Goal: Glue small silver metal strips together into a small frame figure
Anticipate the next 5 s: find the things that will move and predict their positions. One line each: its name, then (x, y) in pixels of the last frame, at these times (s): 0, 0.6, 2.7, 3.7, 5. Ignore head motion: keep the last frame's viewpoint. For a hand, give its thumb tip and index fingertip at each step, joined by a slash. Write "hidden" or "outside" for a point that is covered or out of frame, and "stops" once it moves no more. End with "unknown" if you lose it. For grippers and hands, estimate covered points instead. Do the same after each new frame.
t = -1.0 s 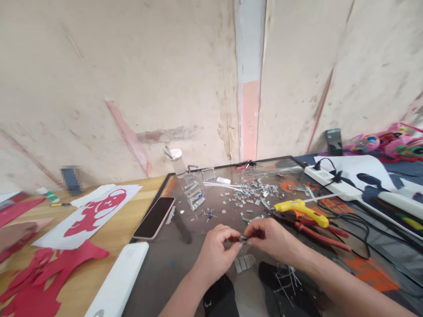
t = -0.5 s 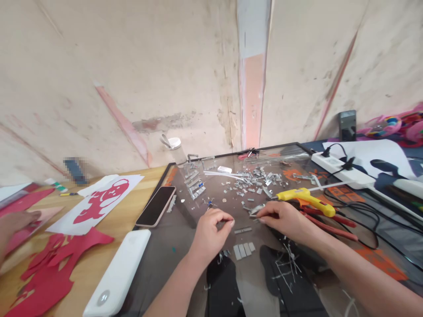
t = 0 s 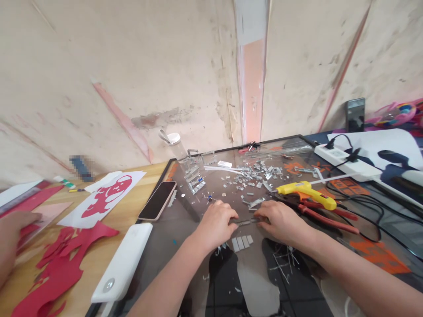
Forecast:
left hand: (235, 225)/(239, 222) (240, 224)/(242, 226) (232, 212)/(236, 215) (240, 226)/(242, 222) (241, 224)/(241, 225)
right hand: (261, 220)/(256, 220) (259, 218)/(254, 223) (308, 190)/(311, 191) (295, 206)/(287, 200) unknown

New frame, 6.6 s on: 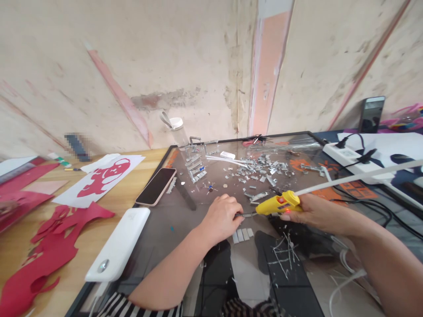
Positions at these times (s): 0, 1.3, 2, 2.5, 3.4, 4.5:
yellow hot glue gun: (284, 203) (282, 205) (283, 201) (295, 193) (313, 189) (310, 186)
right hand: (280, 217)/(280, 219) (280, 218)/(277, 219) (280, 213)/(286, 218) (291, 203)/(293, 212) (303, 179)/(320, 189) (260, 213)/(257, 214)

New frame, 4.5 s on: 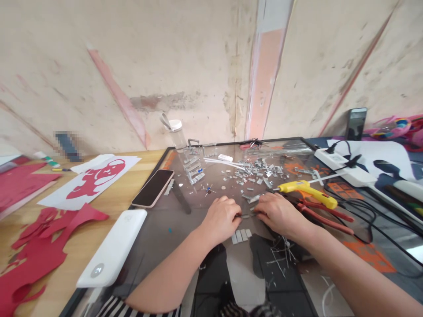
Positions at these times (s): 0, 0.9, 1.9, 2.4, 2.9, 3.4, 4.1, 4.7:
left hand: (240, 218)/(239, 219) (240, 218)/(239, 219) (234, 209)/(237, 212) (235, 215)/(237, 215) (238, 219)/(238, 219) (239, 217)/(238, 220) (240, 218)/(239, 218) (222, 203)/(227, 206)
right hand: (258, 214)/(255, 215) (256, 213)/(252, 217) (264, 207)/(260, 210) (255, 214)/(252, 215) (253, 213)/(249, 216) (254, 213)/(250, 217) (257, 208)/(253, 208) (260, 203)/(257, 207)

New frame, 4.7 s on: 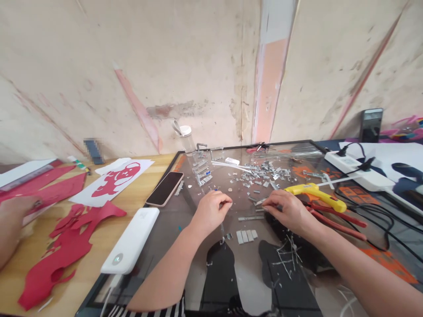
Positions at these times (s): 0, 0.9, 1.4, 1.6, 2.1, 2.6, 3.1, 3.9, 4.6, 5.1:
left hand: (229, 203)/(232, 206) (226, 198)/(228, 198) (220, 194)/(224, 192) (220, 193)/(222, 191) (230, 204)/(234, 206) (242, 221)/(243, 218) (242, 220)/(242, 219) stops
right hand: (265, 205)/(263, 208) (261, 208)/(260, 211) (269, 200)/(266, 203) (271, 197)/(267, 200) (261, 206)/(259, 209) (261, 216)/(259, 216) (259, 215)/(256, 217) (263, 213)/(259, 214) (263, 215)/(260, 218) (262, 215)/(259, 219)

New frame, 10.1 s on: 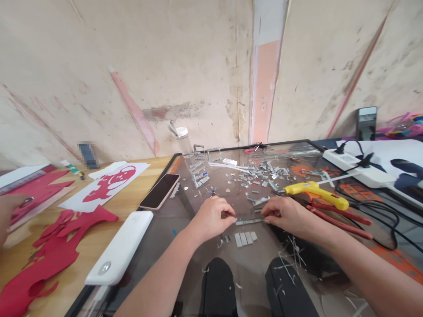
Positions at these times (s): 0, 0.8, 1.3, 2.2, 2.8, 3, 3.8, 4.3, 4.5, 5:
left hand: (234, 218)/(235, 220) (233, 223)/(234, 222) (231, 222)/(231, 223) (232, 224)/(232, 220) (226, 209)/(228, 215) (225, 208)/(228, 214) (229, 208)/(232, 208) (223, 203)/(232, 200) (227, 205)/(233, 202) (222, 197)/(231, 197)
right hand: (267, 217)/(264, 218) (259, 218)/(255, 218) (260, 218)/(256, 218) (262, 217)/(257, 215) (264, 214)/(259, 217) (265, 213)/(259, 217) (265, 210)/(260, 214) stops

